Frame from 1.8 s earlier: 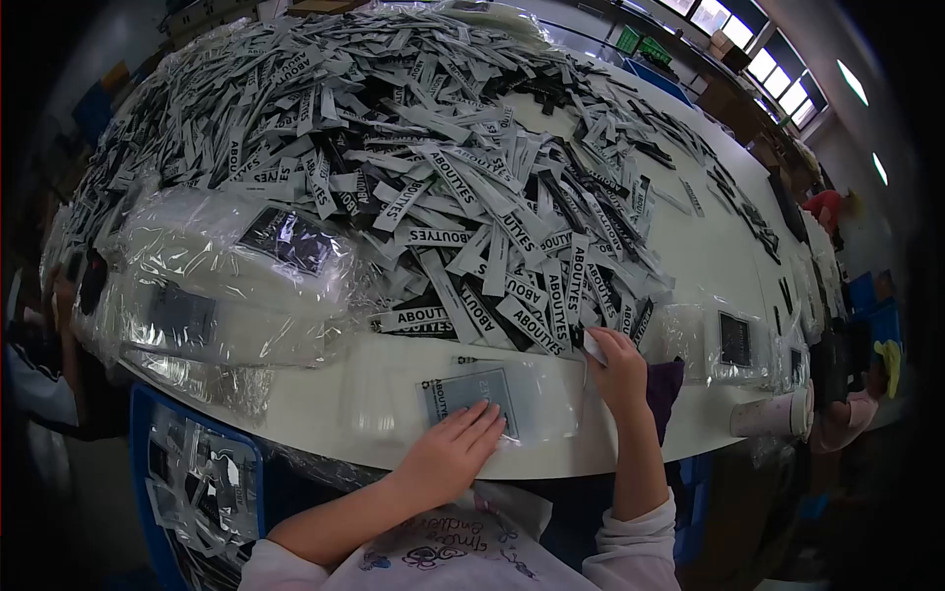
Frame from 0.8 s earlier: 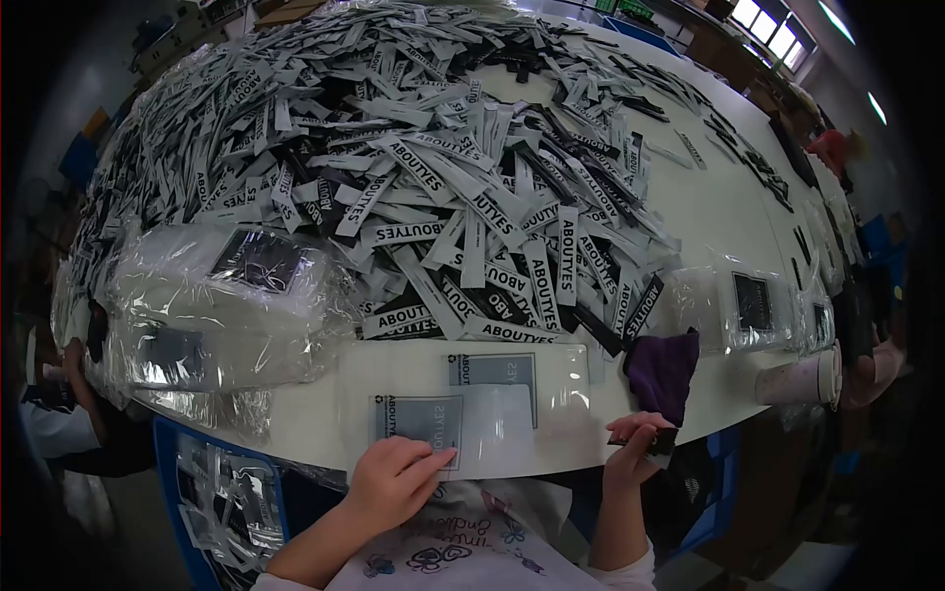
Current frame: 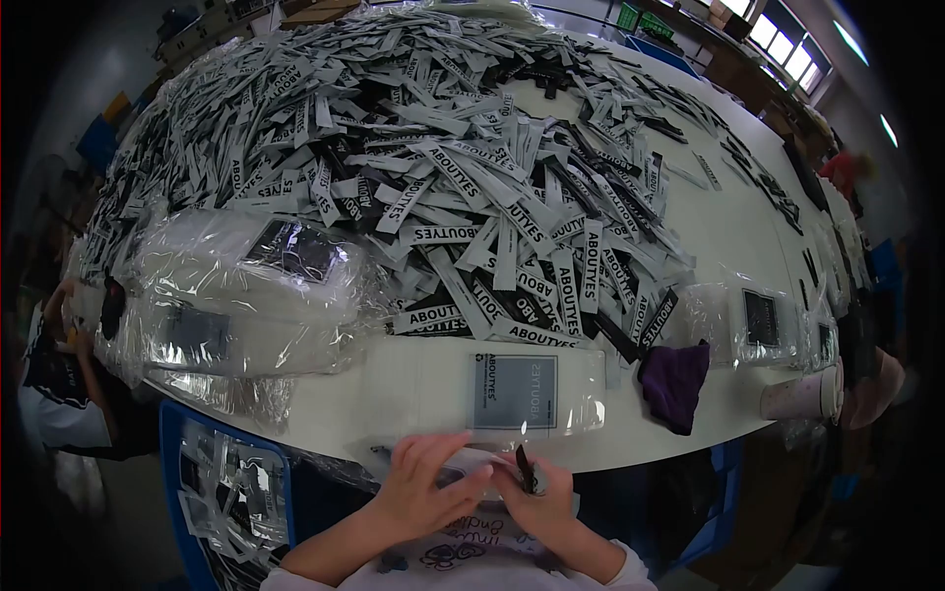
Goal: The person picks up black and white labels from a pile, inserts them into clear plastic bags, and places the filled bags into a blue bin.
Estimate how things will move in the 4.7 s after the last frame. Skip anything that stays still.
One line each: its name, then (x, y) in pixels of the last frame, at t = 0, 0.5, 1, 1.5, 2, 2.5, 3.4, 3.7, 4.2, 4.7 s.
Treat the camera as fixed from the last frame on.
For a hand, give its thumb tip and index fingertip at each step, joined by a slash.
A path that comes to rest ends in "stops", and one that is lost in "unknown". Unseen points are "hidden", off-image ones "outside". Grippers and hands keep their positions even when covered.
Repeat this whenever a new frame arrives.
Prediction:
clear plastic bag with grey print: (446, 465) (431, 489) (422, 470) (444, 476) (449, 475) (469, 482) (210, 460) (210, 460) hidden hidden
clear plastic bag with grey print: hidden hidden hidden hidden hidden (520, 393) (520, 393) (524, 391) (533, 400) (529, 418)
black and white label: (526, 470) (507, 505) (601, 458) (495, 468) hidden hidden hidden hidden hidden hidden
black and white label: hidden hidden hidden hidden hidden hidden (621, 283) (649, 324) (666, 437) (646, 441)
left hand: (479, 518)/(489, 468) (468, 515)/(478, 474) (459, 493)/(460, 427) (493, 510)/(473, 420) (464, 493)/(453, 406) (460, 471)/(465, 455) (357, 490)/(352, 455) (528, 448)/(544, 417) (505, 447)/(523, 421) (495, 463)/(511, 442)
right hand: (484, 480)/(490, 458) (472, 515)/(470, 500) (586, 469)/(577, 454) (505, 472)/(531, 406) (484, 485)/(487, 467) (493, 476)/(488, 455) (618, 292)/(624, 279) (634, 323)/(638, 311) (659, 411)/(672, 404) (657, 427)/(643, 430)

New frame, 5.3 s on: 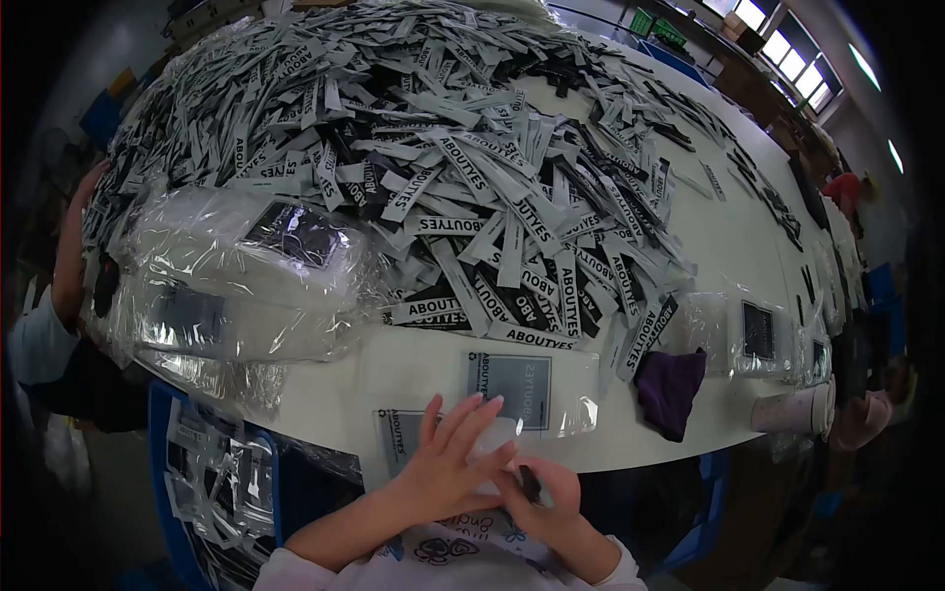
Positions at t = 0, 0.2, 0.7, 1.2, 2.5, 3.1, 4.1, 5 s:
clear plastic bag with grey print: (446, 448) (451, 448) (444, 465) (445, 465) (459, 486) (200, 443) hidden hidden
clear plastic bag with grey print: hidden hidden hidden hidden (509, 394) (509, 394) (509, 394) (497, 438)
black and white label: (532, 485) (548, 467) (518, 480) (533, 469) hidden hidden hidden hidden
black and white label: hidden hidden hidden hidden hidden (518, 311) (669, 442) (609, 446)
left hand: (505, 497)/(517, 445) (499, 490)/(505, 439) (472, 490)/(481, 426) (496, 480)/(479, 408) (458, 484)/(457, 469) (245, 482)/(226, 451) (372, 443)/(375, 423) (488, 491)/(512, 457)
right hand: (495, 482)/(507, 458) (505, 462)/(511, 444) (484, 494)/(493, 471) (549, 466)/(515, 438) (488, 480)/(489, 462) (516, 323)/(525, 317) (701, 447)/(707, 445) (563, 455)/(593, 446)

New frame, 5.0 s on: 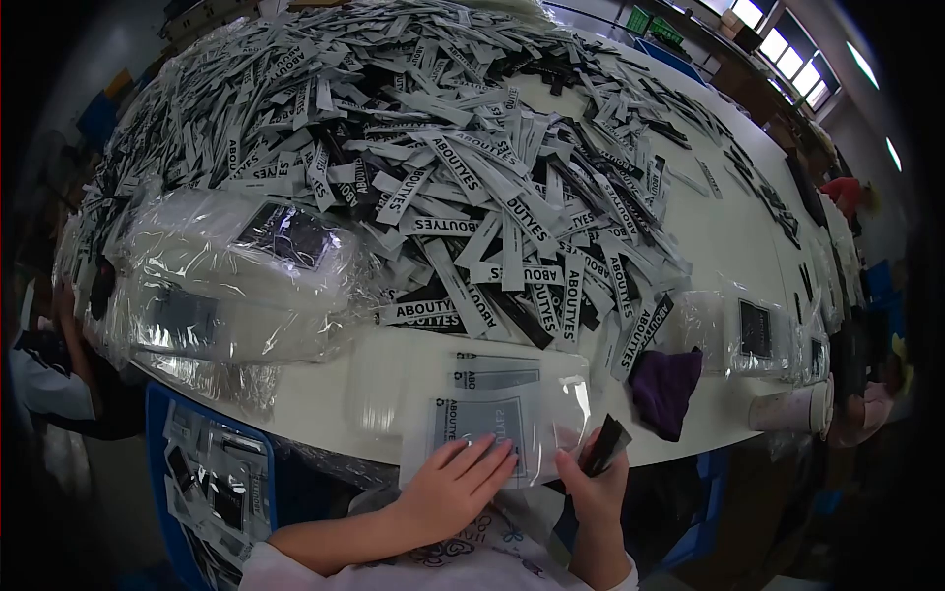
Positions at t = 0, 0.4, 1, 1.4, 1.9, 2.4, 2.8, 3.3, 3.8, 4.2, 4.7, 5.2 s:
clear plastic bag with grey print: (490, 439) (445, 468) (424, 476) (428, 471) (429, 468) (443, 482) (446, 494) (192, 458) hidden hidden hidden hidden
clear plastic bag with grey print: hidden hidden hidden hidden hidden hidden (501, 408) (501, 408) (500, 410) (502, 403) (499, 424) (484, 431)
black and white label: (604, 446) (527, 471) (500, 484) (564, 458) (471, 497) hidden hidden hidden hidden hidden hidden hidden
black and white label: hidden hidden hidden hidden hidden hidden hidden hidden (528, 291) (659, 366) (650, 430) (594, 433)
left hand: (482, 492)/(506, 458) (479, 505)/(500, 471) (455, 495)/(454, 432) (478, 498)/(456, 419) (471, 509)/(457, 423) (449, 484)/(459, 424) (435, 493)/(444, 470) (204, 495)/(192, 475) (491, 471)/(509, 439) (465, 450)/(481, 422) (459, 463)/(484, 435) (480, 486)/(503, 460)
right hand: (557, 456)/(587, 446) (487, 484)/(498, 457) (458, 502)/(481, 481) (614, 453)/(572, 443) (456, 506)/(458, 484) (473, 492)/(473, 471) (470, 480)/(463, 464) (527, 275)/(509, 255) (530, 328)/(542, 307) (654, 367)/(656, 364) (641, 421)/(631, 416) (550, 439)/(571, 439)

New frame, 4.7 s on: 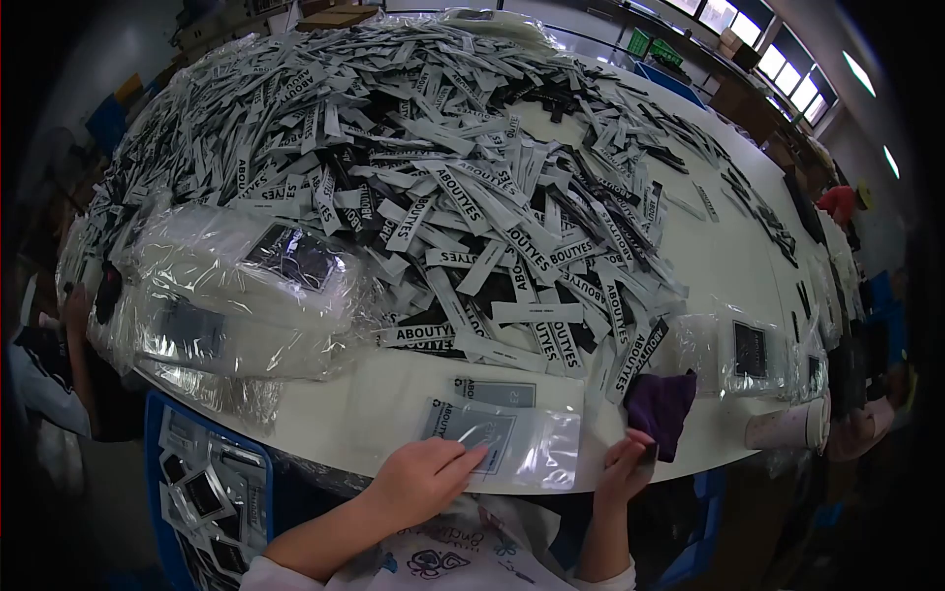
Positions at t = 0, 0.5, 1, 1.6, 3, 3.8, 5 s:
clear plastic bag with grey print: (495, 443) (480, 450) (431, 504) (428, 490) (434, 502) hidden hidden
clear plastic bag with grey print: hidden hidden (490, 418) (490, 418) (490, 418) (491, 420) (499, 443)
black and white label: (644, 451) (587, 454) (508, 508) (508, 490) hidden hidden hidden
black and white label: hidden hidden hidden hidden hidden (590, 332) (616, 462)
left hand: (456, 481)/(480, 454) (476, 504)/(498, 478) (468, 527)/(481, 475) (483, 515)/(458, 433) (416, 491)/(428, 474) (496, 492)/(517, 458) (494, 490)/(505, 469)
right hand: (635, 442)/(625, 437) (544, 459)/(565, 459) (464, 514)/(476, 502) (503, 483)/(480, 479) (462, 490)/(460, 471) (574, 349)/(593, 336) (620, 447)/(605, 464)

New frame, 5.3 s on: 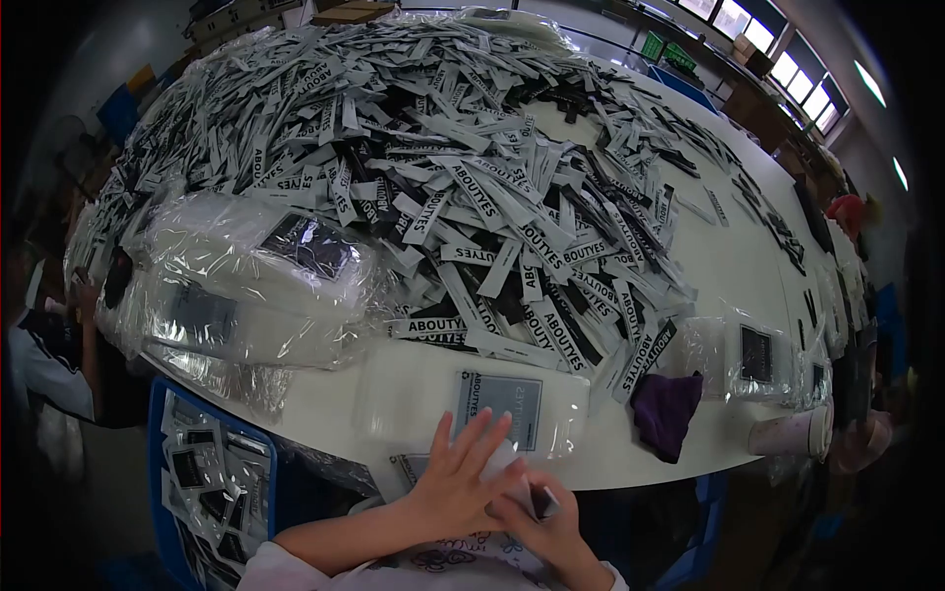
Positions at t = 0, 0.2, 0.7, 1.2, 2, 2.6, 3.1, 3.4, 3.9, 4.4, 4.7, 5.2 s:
clear plastic bag with grey print: (450, 476) (451, 495) (450, 485) (435, 480) (452, 487) (465, 503) (211, 467) (198, 468) hidden hidden hidden hidden
black and white label: (540, 499) (540, 518) (529, 476) (535, 486) hidden hidden hidden hidden hidden hidden hidden hidden
black and white label: hidden hidden hidden hidden hidden hidden (563, 314) (598, 328) (566, 443) (560, 451) (564, 489) (563, 493)
purple cloth: (664, 414) (664, 414) (664, 414) (664, 414) (664, 414) (664, 414) (664, 414) (664, 414) (664, 414) (651, 451) (647, 424) (661, 422)
left hand: (518, 516)/(530, 455) (498, 522)/(516, 467) (469, 506)/(487, 452) (489, 506)/(481, 426) (455, 491)/(471, 419) (458, 490)/(464, 477) (210, 473)/(204, 466) (266, 481)/(249, 450) (539, 488)/(554, 488) (531, 491)/(551, 460) (514, 524)/(545, 507) (516, 522)/(542, 507)
right hand: (498, 504)/(508, 482) (492, 519)/(496, 502) (484, 494)/(502, 485) (511, 489)/(495, 451) (485, 497)/(482, 480) (485, 486)/(481, 471) (546, 322)/(564, 305) (575, 332)/(589, 328) (585, 444)/(574, 413) (640, 477)/(660, 456) (640, 434)/(662, 429) (588, 474)/(607, 444)

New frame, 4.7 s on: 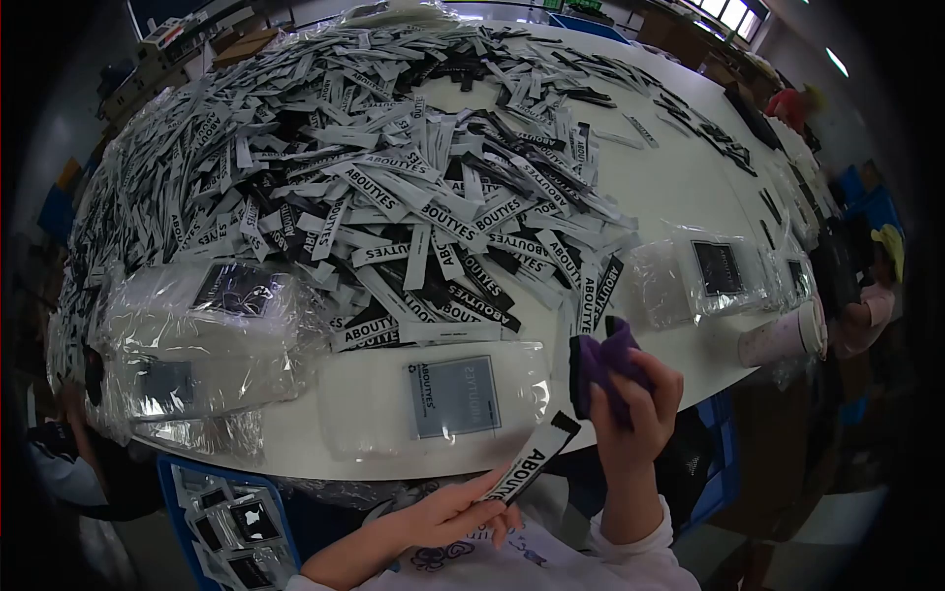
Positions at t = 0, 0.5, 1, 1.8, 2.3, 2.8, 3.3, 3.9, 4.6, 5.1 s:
clear plastic bag with grey print: (458, 396) (458, 396) (458, 396) (467, 394) (474, 426) (420, 492) (390, 476) (409, 480) (427, 479) (429, 486)
black and white label: (534, 460) (529, 466) (526, 457) (622, 431) (584, 415) (496, 501) (578, 454) (463, 474) hidden hidden
purple cloth: (608, 371) (633, 363) stops
left hand: (493, 506)/(521, 482) (495, 503)/(520, 482) (491, 500)/(516, 472) (476, 440)/(480, 408) (473, 479)/(487, 451) (464, 520)/(461, 470) (439, 500)/(425, 438) (461, 507)/(419, 422) (434, 492)/(418, 424) (405, 482)/(410, 465)
right hand: (594, 387)/(613, 378) (542, 443)/(554, 407) (581, 421)/(544, 392) (620, 420)/(610, 416) (546, 422)/(560, 408) (459, 505)/(452, 496) (576, 465)/(558, 452) (454, 491)/(451, 457) (447, 495)/(438, 476) (435, 475)/(426, 458)

